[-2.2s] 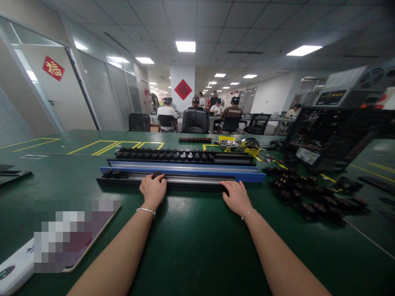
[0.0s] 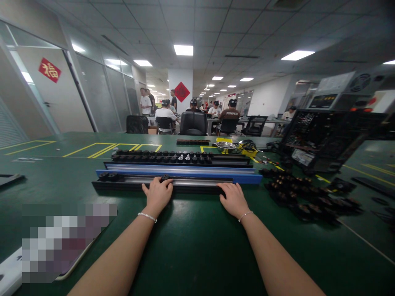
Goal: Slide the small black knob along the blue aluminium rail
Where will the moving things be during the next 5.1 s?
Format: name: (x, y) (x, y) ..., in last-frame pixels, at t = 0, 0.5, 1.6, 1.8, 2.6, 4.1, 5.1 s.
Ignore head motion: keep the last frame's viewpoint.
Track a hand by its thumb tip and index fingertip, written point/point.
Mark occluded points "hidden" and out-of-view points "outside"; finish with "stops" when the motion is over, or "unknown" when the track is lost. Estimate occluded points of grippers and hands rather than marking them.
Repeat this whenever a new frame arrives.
small black knob: (166, 178) (169, 179) (175, 179) (176, 179) (180, 180) (188, 180) (191, 181)
left hand: (169, 184)/(172, 181) (172, 186)/(175, 182) (174, 187)/(178, 183) (175, 187)/(179, 184) (176, 189)/(177, 179) (180, 193)/(185, 184) (184, 195)/(189, 184)

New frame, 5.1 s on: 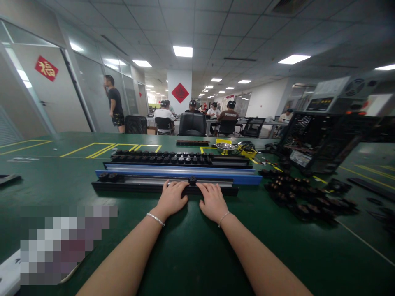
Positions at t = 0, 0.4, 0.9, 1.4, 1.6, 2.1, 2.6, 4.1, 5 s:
small black knob: (192, 182) (193, 181) (194, 181) (197, 182) (198, 182) (200, 181) (202, 181) (208, 181) (212, 181)
right hand: (202, 200)/(197, 184) (200, 201)/(195, 185) (202, 198)/(198, 185) (204, 197)/(200, 185) (204, 197)/(201, 185) (206, 196)/(203, 185) (208, 195)/(204, 185) (214, 192)/(210, 186) (218, 191)/(215, 187)

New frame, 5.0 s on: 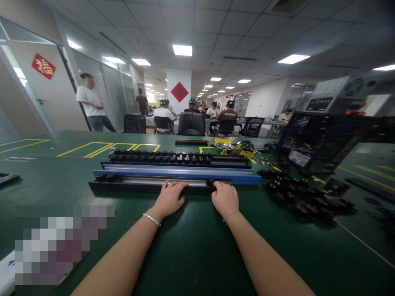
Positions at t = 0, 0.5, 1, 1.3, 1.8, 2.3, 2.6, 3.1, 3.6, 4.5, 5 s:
small black knob: (210, 181) (212, 181) (215, 181) (215, 181) (218, 182) (219, 182) (221, 182) (222, 181) (226, 182) (233, 182) (239, 182)
right hand: (217, 191)/(213, 187) (218, 190)/(215, 187) (221, 190)/(218, 187) (222, 190)/(219, 188) (224, 189)/(221, 188) (226, 190)/(223, 188) (226, 188)/(225, 185) (214, 187)/(215, 183) (218, 185)/(218, 183) (228, 184)/(225, 182) (235, 183)/(232, 182)

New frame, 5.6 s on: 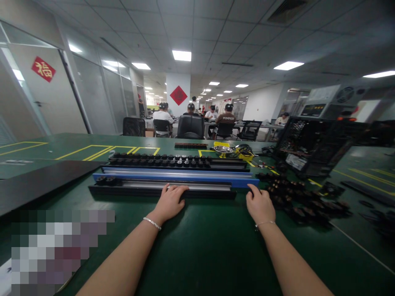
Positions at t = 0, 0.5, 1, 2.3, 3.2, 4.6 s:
small black knob: (255, 192) (368, 232) hidden hidden hidden hidden
small black knob: (110, 182) (110, 182) (110, 182) (111, 183) (119, 183) (132, 182)
left hand: (182, 201)/(189, 189) (182, 201)/(189, 189) (182, 199)/(188, 189) (133, 182)/(123, 181) (136, 182)/(128, 181) (143, 183)/(141, 180)
right hand: (251, 192)/(250, 186) (351, 222)/(345, 201) unknown

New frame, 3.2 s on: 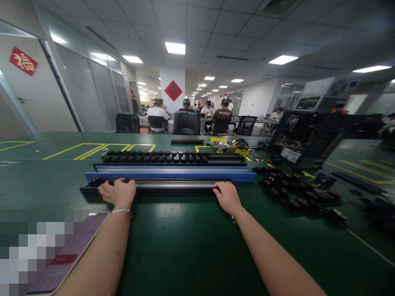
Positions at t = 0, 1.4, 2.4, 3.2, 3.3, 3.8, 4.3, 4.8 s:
small black knob: (114, 182) (128, 180) (131, 179) (134, 180) (135, 180) (139, 180) (141, 180) (147, 180)
left hand: (132, 180)/(124, 179) (139, 181)/(137, 178) (140, 181)/(140, 178) (141, 181)/(142, 179) (142, 181)/(143, 179) (146, 181)/(147, 180) (148, 181)/(150, 179) (153, 181)/(155, 180)

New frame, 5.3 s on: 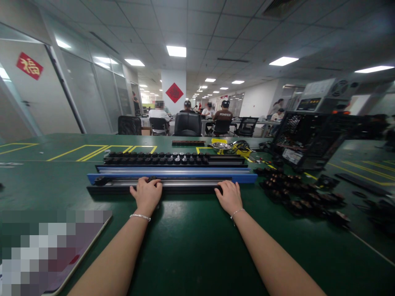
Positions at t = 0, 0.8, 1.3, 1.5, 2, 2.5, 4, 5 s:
small black knob: (152, 181) (163, 180) (165, 180) (167, 180) (171, 180) (173, 181) (186, 181) (190, 181)
left hand: (157, 182)/(159, 182) (167, 185)/(170, 182) (168, 185)/(172, 183) (169, 186)/(173, 183) (169, 186)/(173, 184) (167, 185)/(167, 181) (179, 194)/(182, 183) (183, 199)/(187, 183)
right hand: (217, 188)/(217, 186) (217, 188)/(217, 186) (216, 189)/(217, 186) (217, 188)/(217, 186) (218, 189)/(217, 186) (217, 189)/(216, 186) (217, 189)/(217, 186) (209, 195)/(203, 183)

